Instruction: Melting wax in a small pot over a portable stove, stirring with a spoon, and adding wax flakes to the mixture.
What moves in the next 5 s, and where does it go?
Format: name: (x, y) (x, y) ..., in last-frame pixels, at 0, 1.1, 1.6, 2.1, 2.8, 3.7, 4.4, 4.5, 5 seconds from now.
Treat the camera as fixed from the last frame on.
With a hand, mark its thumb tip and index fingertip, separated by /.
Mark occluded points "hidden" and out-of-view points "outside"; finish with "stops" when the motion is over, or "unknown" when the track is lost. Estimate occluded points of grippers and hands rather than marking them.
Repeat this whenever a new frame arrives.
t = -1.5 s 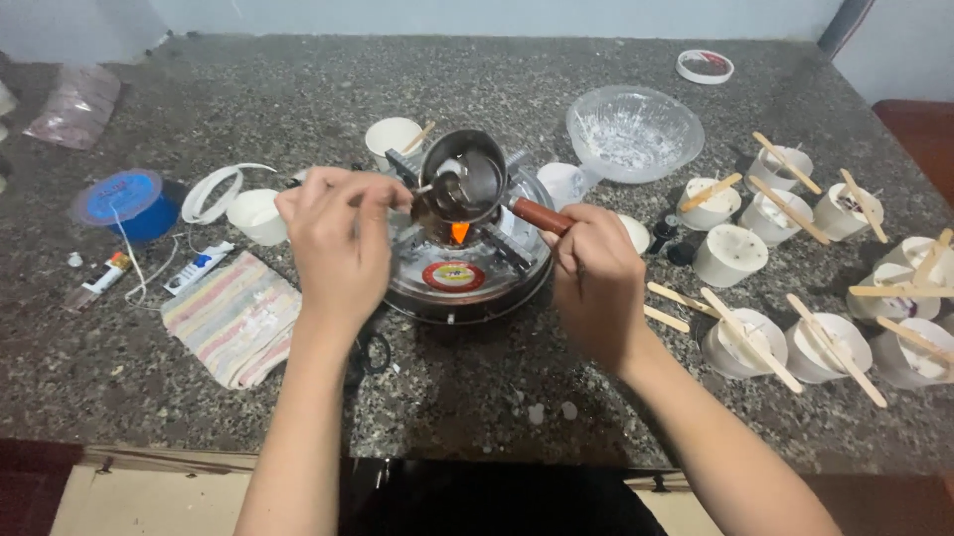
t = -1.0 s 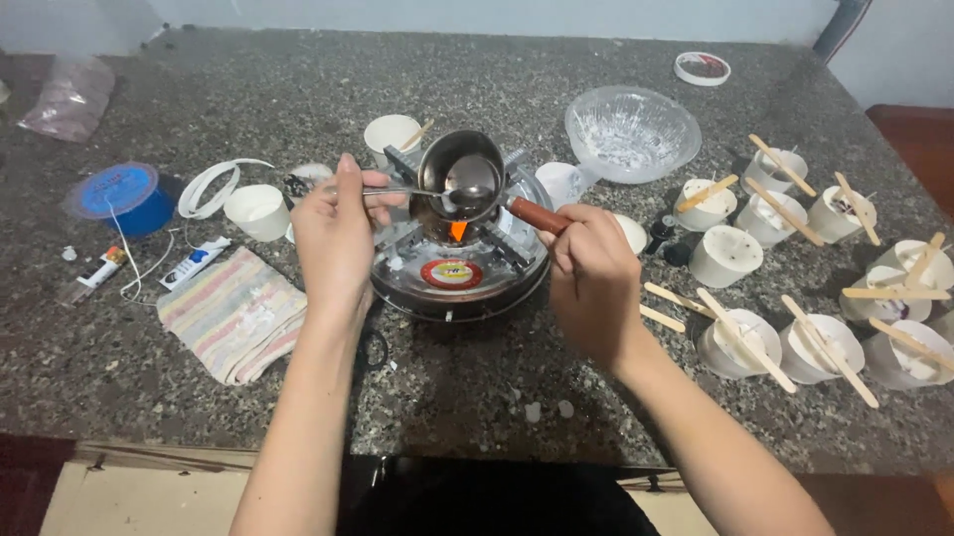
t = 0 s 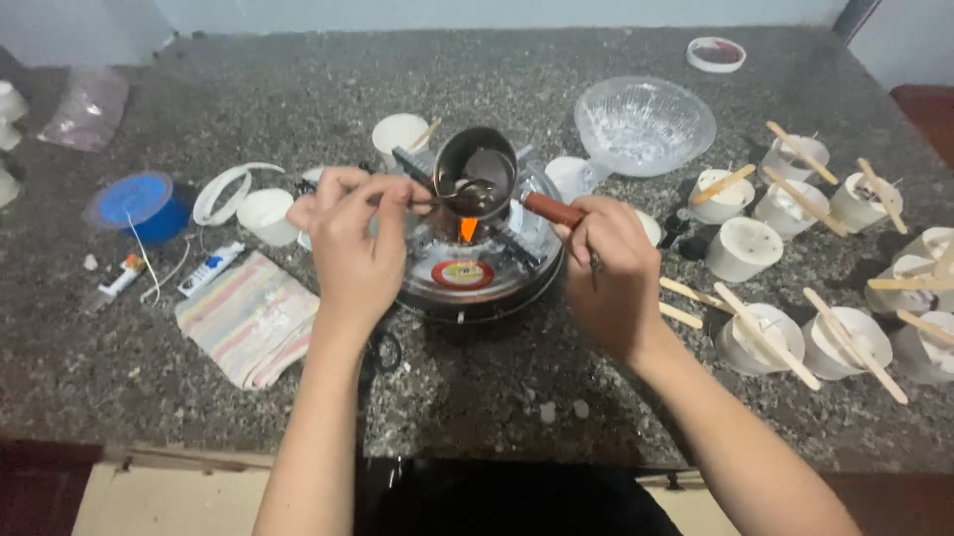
metal spoon: (434, 199) (392, 173) (433, 196) (416, 194) (386, 167) (419, 192) (397, 171) (391, 167) (438, 200)
left hand: (394, 174)/(422, 195) (321, 157)/(378, 175) (399, 177)/(423, 199) (363, 167)/(405, 189) (311, 142)/(376, 164) (377, 165)/(412, 187) (320, 154)/(380, 168) (313, 153)/(373, 164) (400, 179)/(428, 205)

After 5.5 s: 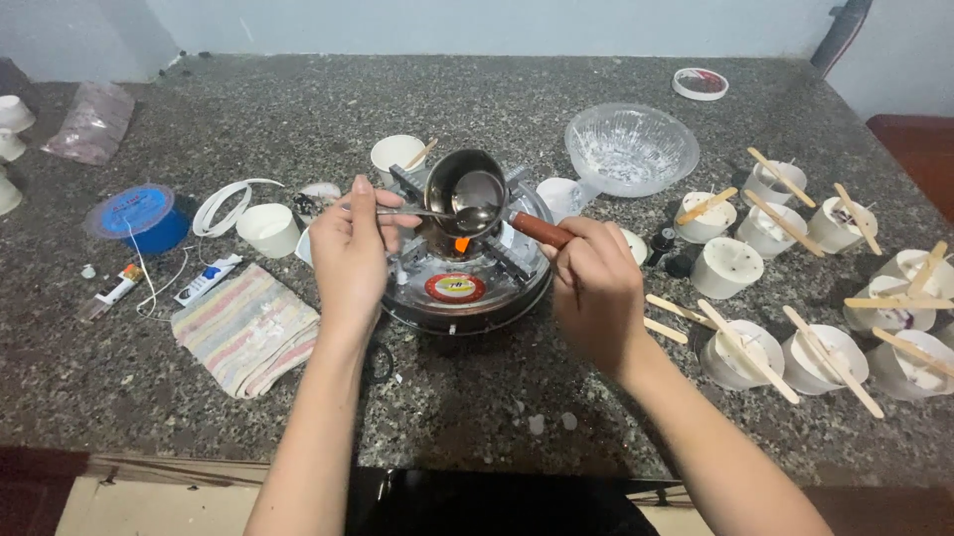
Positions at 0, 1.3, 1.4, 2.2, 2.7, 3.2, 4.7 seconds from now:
metal spoon: (416, 211) (419, 206) (414, 203) (392, 187) (437, 224) (415, 212) (419, 212)
left hand: (359, 181)/(402, 207) (391, 190)/(412, 209) (377, 187)/(404, 205) (324, 162)/(375, 179) (417, 199)/(436, 221) (362, 178)/(405, 208) (367, 178)/(412, 207)

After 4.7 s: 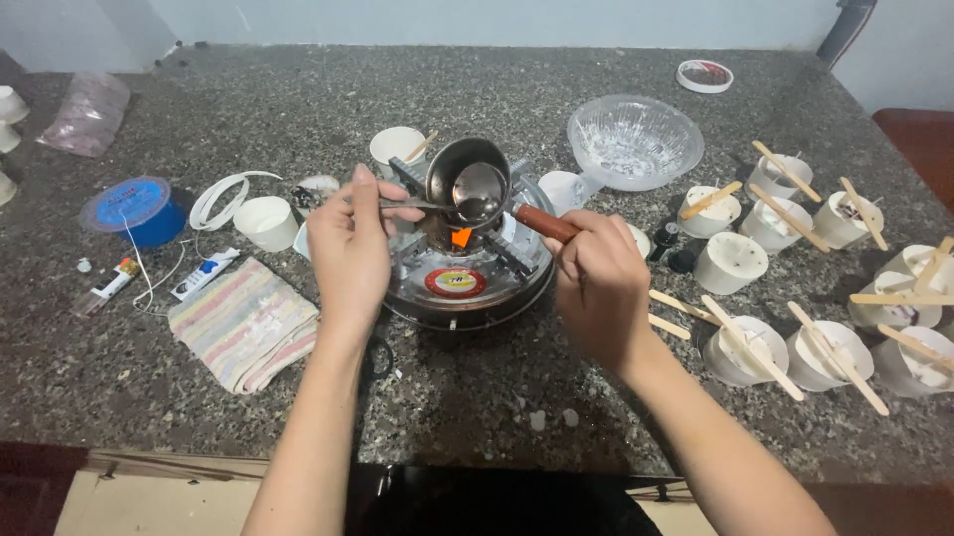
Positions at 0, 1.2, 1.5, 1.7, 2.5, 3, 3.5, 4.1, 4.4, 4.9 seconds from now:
metal spoon: (417, 205) (418, 210) (404, 204) (405, 205) (420, 203) (405, 206) (389, 195) (411, 204) (401, 202) (404, 198)
left hand: (363, 170)/(410, 201) (385, 182)/(417, 206) (352, 167)/(397, 197) (346, 170)/(389, 191) (382, 184)/(410, 203) (361, 172)/(397, 200) (326, 167)/(371, 185) (369, 175)/(403, 197) (360, 173)/(397, 198) (350, 175)/(390, 189)

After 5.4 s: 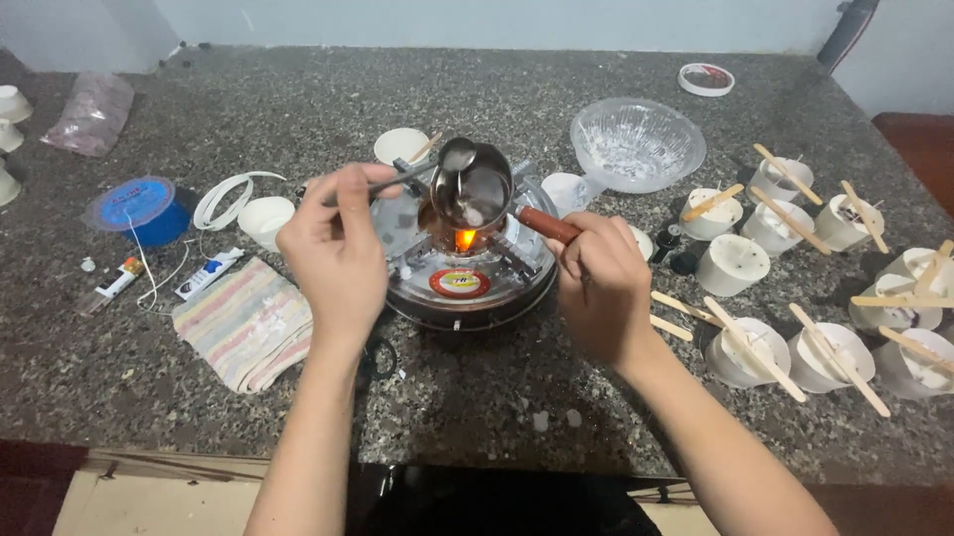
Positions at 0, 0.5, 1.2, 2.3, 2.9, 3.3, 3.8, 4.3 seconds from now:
metal spoon: (402, 177) (426, 208) (406, 209) (432, 215) (432, 220) (436, 218) (434, 211) (434, 219)
left hand: (351, 164)/(395, 173) (406, 188)/(422, 212) (357, 176)/(393, 201) (404, 208)/(425, 214) (399, 215)/(421, 229) (407, 221)/(428, 223) (397, 213)/(422, 220) (397, 214)/(424, 229)

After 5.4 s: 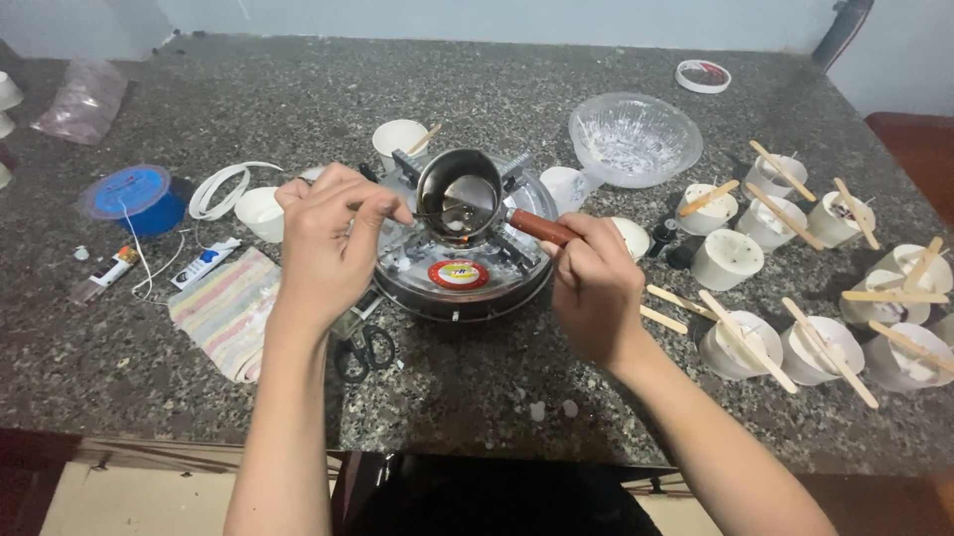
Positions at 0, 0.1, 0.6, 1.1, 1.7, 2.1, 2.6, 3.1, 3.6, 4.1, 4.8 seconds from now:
small steel pot with wooden handle: (465, 194) (465, 195) (468, 193) (463, 195) (467, 195) (466, 191) (473, 185) (477, 182) (483, 179) (467, 191) (472, 196)
metal spoon: (420, 216) (421, 217) (415, 217) (419, 215) (421, 215) (408, 208) (427, 202) (428, 196) (407, 185) (428, 203) (426, 194)
left hand: (389, 189)/(407, 224) (391, 190)/(409, 223) (381, 184)/(404, 221) (389, 183)/(407, 222) (387, 182)/(408, 221) (362, 163)/(394, 207) (387, 165)/(417, 193) (391, 170)/(418, 189) (356, 159)/(394, 179) (406, 177)/(416, 210) (413, 179)/(423, 193)
right hand: (545, 236)/(569, 282) (546, 236)/(570, 282) (546, 233)/(568, 277) (541, 240)/(559, 271) (545, 237)/(560, 263) (545, 235)/(562, 266) (550, 227)/(578, 280) (552, 225)/(580, 279) (562, 218)/(588, 275) (544, 226)/(573, 279) (538, 231)/(573, 272)

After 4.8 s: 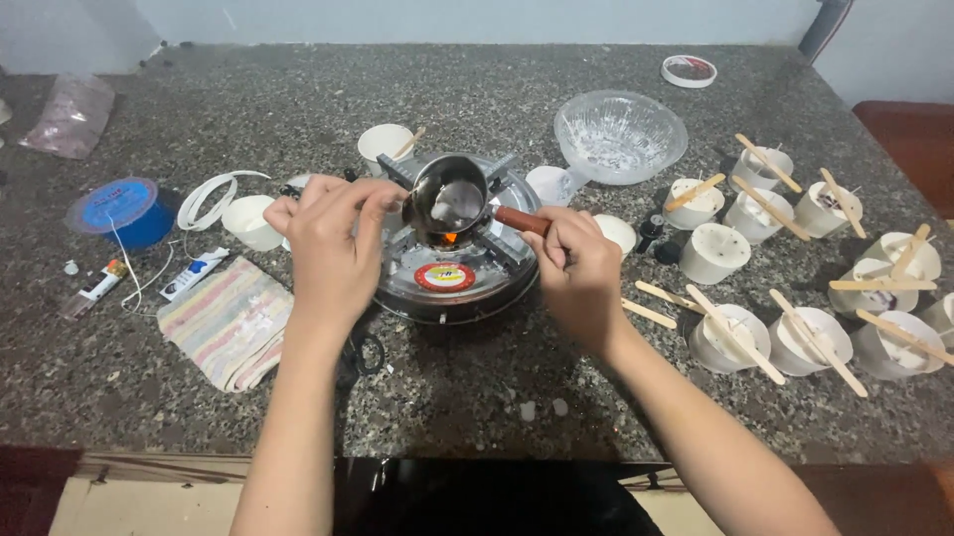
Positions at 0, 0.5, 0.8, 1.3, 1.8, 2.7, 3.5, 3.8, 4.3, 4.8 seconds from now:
left hand: (393, 184)/(404, 197) (404, 193)/(411, 204) (391, 188)/(402, 195) (378, 178)/(401, 183) (393, 188)/(420, 203) (410, 196)/(422, 210) (347, 179)/(386, 191) (363, 178)/(394, 192) (395, 183)/(397, 201) (392, 189)/(409, 215)
right hand: (522, 231)/(558, 270) (520, 229)/(555, 267) (521, 227)/(557, 262) (527, 228)/(553, 261) (524, 231)/(551, 261) (528, 233)/(551, 259) (537, 221)/(572, 256) (540, 214)/(573, 253) (523, 228)/(560, 268) (522, 229)/(561, 272)

